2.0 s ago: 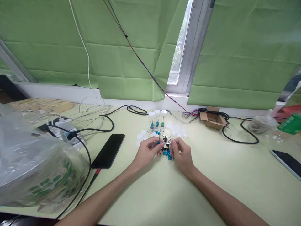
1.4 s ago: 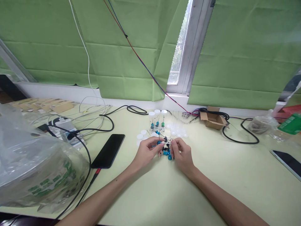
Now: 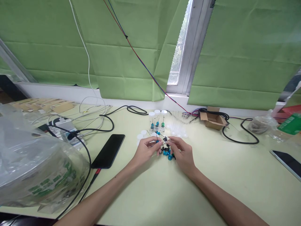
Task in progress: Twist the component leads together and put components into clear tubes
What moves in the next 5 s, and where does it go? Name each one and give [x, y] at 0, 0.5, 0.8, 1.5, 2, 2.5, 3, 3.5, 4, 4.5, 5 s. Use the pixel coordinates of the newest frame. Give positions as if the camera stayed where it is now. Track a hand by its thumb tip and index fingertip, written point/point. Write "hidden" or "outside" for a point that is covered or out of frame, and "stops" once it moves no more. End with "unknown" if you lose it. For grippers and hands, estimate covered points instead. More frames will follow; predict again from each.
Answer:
right hand: [170, 143]/[168, 140] [170, 142]/[168, 141] [170, 142]/[168, 144] [170, 142]/[169, 147] [170, 143]/[170, 149] [169, 143]/[167, 140] [168, 144]/[165, 141] [169, 143]/[166, 141] [171, 141]/[168, 145] [171, 141]/[169, 147] [171, 140]/[170, 148]

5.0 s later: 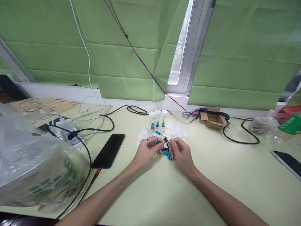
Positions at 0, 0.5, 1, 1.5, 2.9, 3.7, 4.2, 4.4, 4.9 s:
right hand: [172, 140]/[170, 148] [172, 140]/[173, 151] [170, 141]/[169, 142] [171, 141]/[168, 138] [170, 143]/[166, 139] [170, 142]/[166, 141] [171, 141]/[168, 145] stops

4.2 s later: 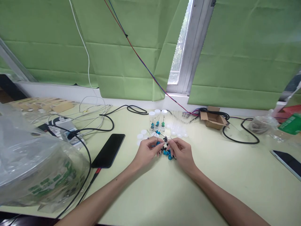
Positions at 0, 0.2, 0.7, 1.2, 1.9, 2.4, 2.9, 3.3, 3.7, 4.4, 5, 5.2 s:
right hand: [170, 140]/[168, 145] [171, 140]/[168, 146] [171, 140]/[168, 144] [171, 139]/[172, 148] [172, 139]/[173, 149] stops

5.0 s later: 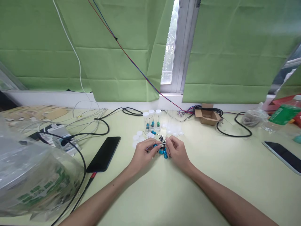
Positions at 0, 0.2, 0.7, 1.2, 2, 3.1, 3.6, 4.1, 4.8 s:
right hand: [166, 138]/[169, 148] [167, 139]/[169, 148] [166, 140]/[165, 141] [165, 142]/[164, 140] [164, 141]/[166, 148] [163, 143]/[161, 142] [165, 141]/[166, 148] [166, 140]/[169, 150] [165, 142]/[163, 139]

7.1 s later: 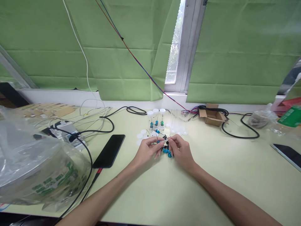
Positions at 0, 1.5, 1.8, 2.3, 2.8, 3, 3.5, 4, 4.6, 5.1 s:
left hand: [165, 142]/[166, 143] [163, 139]/[164, 147] [161, 137]/[162, 144] [159, 136]/[157, 139] [161, 137]/[158, 140] [162, 138]/[157, 141] [161, 138]/[159, 137] [161, 137]/[161, 143] stops
right hand: [169, 139]/[169, 144] [170, 139]/[169, 145] [172, 139]/[169, 143] [170, 139]/[168, 141] [169, 142]/[167, 142] [169, 142]/[168, 143] [163, 147]/[161, 143] [164, 151]/[160, 145] stops

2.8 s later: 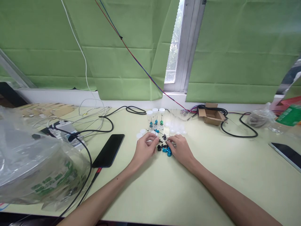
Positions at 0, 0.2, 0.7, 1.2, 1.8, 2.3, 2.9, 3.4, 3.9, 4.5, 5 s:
blue component with wire leads: hidden hidden hidden [157, 144] [157, 145] [156, 144] [156, 142] [157, 142] [158, 143] [159, 140] [156, 138]
right hand: [168, 142]/[167, 142] [169, 141]/[167, 143] [162, 146]/[160, 143] [163, 150]/[159, 145] [165, 149]/[160, 148] [164, 148]/[159, 146] [164, 145]/[159, 141] [162, 150]/[158, 149] [161, 149]/[158, 149] [166, 143]/[161, 142] [166, 142]/[163, 140]

